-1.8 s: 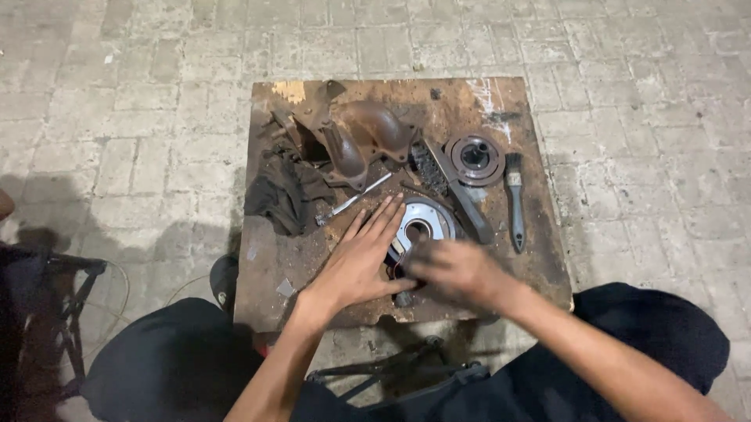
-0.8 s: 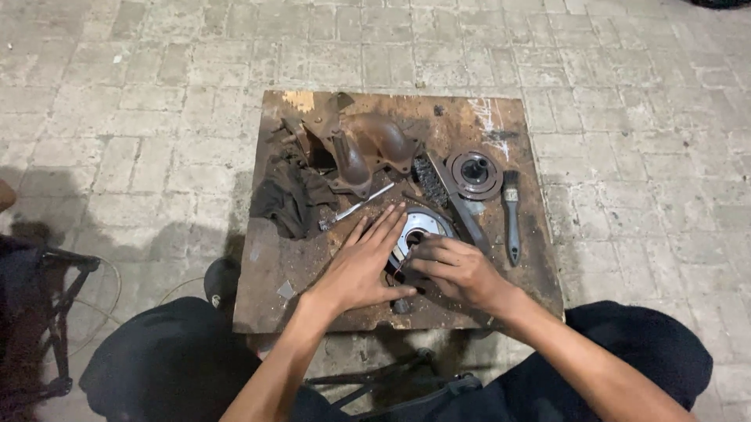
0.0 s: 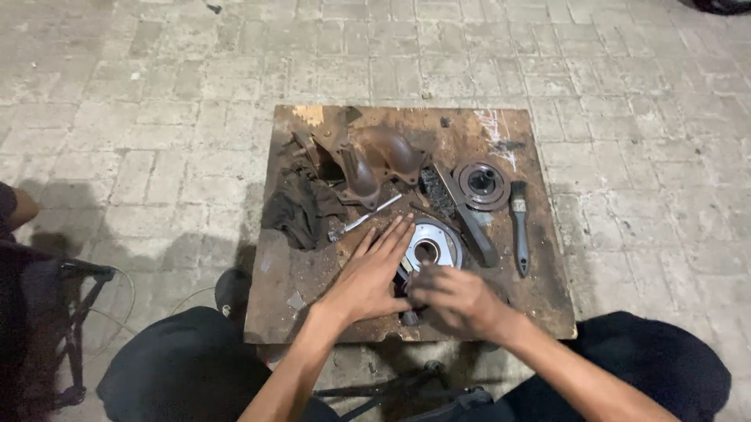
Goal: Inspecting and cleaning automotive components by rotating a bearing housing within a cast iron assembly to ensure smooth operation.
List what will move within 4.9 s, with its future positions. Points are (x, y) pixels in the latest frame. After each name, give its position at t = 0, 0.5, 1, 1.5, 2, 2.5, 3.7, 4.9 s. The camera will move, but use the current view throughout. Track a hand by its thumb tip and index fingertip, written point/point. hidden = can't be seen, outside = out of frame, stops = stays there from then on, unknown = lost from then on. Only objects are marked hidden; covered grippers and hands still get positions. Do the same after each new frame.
small dark piece of sandpaper: (414, 285) (417, 272) (414, 285) (417, 272) (422, 267) (419, 276) (413, 277) (412, 278)
left hand: (428, 309)/(410, 224) (426, 307)/(415, 225) (414, 303)/(414, 223) (422, 304)/(414, 224) (426, 302)/(412, 222) (418, 301)/(412, 223) (423, 297)/(411, 221) (416, 298)/(411, 222)
right hand: (423, 293)/(406, 292) (434, 278)/(418, 276) (430, 295)/(410, 294) (431, 281)/(416, 278) (427, 274)/(421, 271) (427, 286)/(418, 282) (418, 295)/(408, 290) (418, 290)/(407, 288)

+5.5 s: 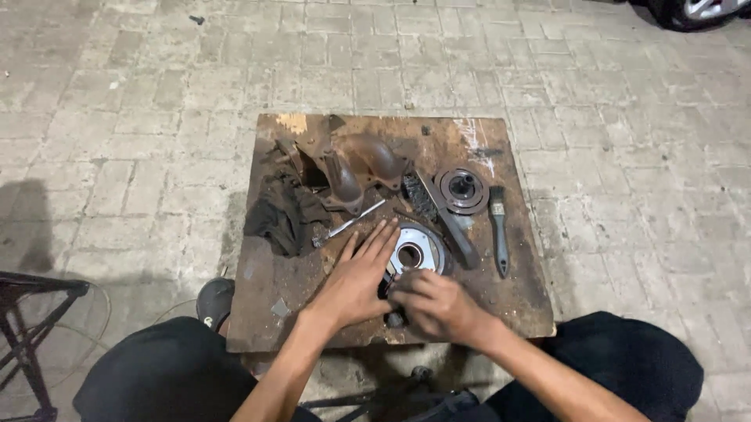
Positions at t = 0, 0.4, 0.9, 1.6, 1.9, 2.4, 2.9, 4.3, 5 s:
small dark piece of sandpaper: (398, 286) (406, 269) (401, 279) (406, 274) (404, 272) (400, 287) (409, 268) (400, 283) (406, 273)
left hand: (393, 303)/(395, 228) (404, 299)/(397, 229) (410, 296)/(397, 229) (401, 292)/(398, 228) stops
right hand: (406, 301)/(392, 297) (415, 277)/(402, 271) (408, 295)/(394, 289) (413, 282)/(402, 279) (409, 285)/(396, 283) (405, 295)/(393, 294) (417, 278)/(404, 274) (407, 293)/(392, 293) (414, 280)/(399, 279)

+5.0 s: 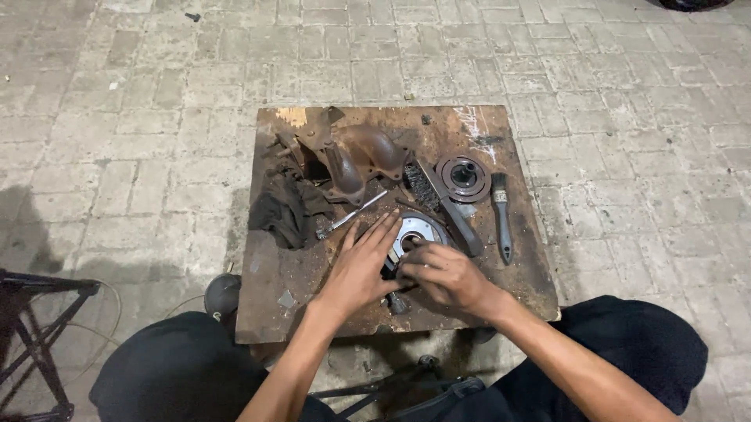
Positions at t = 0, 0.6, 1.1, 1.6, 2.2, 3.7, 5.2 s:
small dark piece of sandpaper: (406, 264) (400, 278) (407, 265) (408, 267) (420, 252) (406, 249) (405, 251)
right hand: (414, 271)/(399, 270) (408, 290)/(394, 286) (413, 273)/(402, 271) (410, 282)/(404, 275) (411, 261)/(412, 247) (407, 258)/(400, 248) (405, 257)/(396, 255)

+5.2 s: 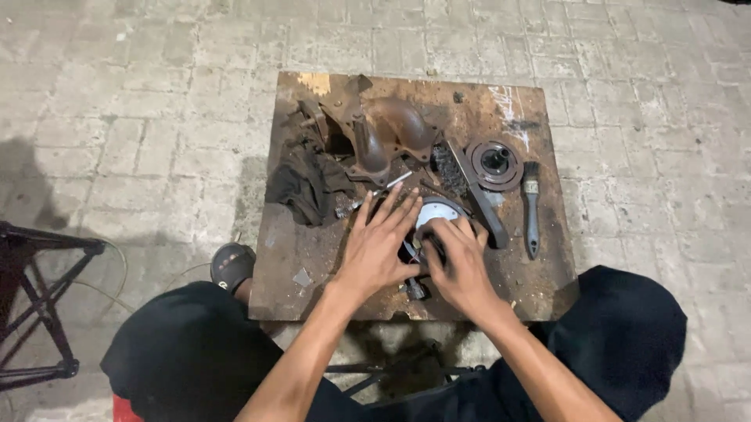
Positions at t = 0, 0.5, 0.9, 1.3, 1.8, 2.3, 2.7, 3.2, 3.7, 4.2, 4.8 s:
small dark piece of sandpaper: (428, 238) (430, 238) (430, 241) (431, 238) (429, 226) (435, 228) (443, 234) (437, 241) (435, 236) stops
right hand: (428, 244)/(418, 241) (429, 247)/(421, 242) (431, 249)/(423, 245) (428, 247)/(422, 241) (425, 230)/(424, 216) (425, 232)/(425, 209) (438, 242)/(444, 228) (437, 251)/(439, 260) (432, 241)/(438, 256) (433, 240)/(437, 250) (433, 240)/(442, 258)

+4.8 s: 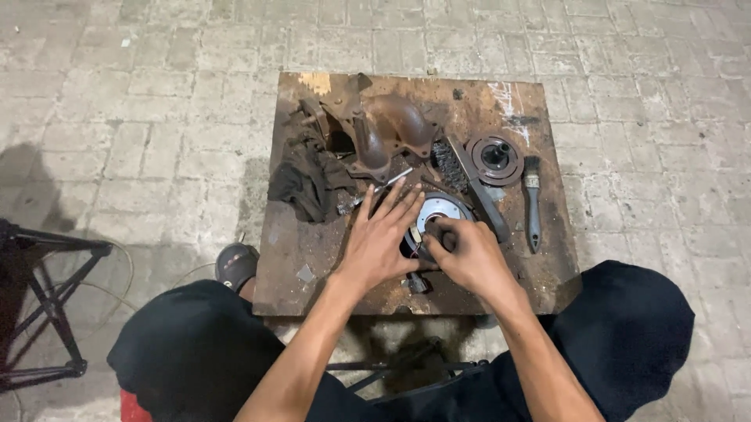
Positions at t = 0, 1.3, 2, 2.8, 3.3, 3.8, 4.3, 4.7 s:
right hand: (433, 237)/(443, 255) (434, 243)/(434, 252) (433, 249)/(434, 239) (429, 241)/(427, 238) (428, 229)/(430, 238) (439, 247)/(436, 246) (442, 249)/(441, 253) (461, 233)/(451, 220)

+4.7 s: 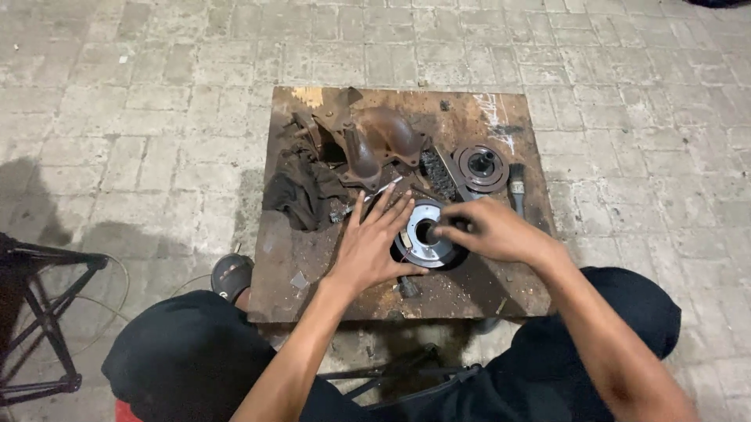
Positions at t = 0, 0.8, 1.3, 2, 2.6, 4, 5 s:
small dark piece of sandpaper: (439, 229) (433, 237) (424, 232) (429, 233) (431, 234) (433, 236) (486, 220)
left hand: (430, 272)/(414, 202) (430, 272)/(414, 201) (426, 269)/(412, 200) (417, 261)/(415, 197) (419, 261)/(416, 200) (422, 265)/(417, 203) (432, 273)/(419, 204)
right hand: (450, 234)/(441, 221) (430, 253)/(424, 239) (417, 238)/(427, 250) (420, 240)/(429, 243) (420, 246)/(425, 252) (424, 241)/(424, 243) (480, 224)/(476, 229)

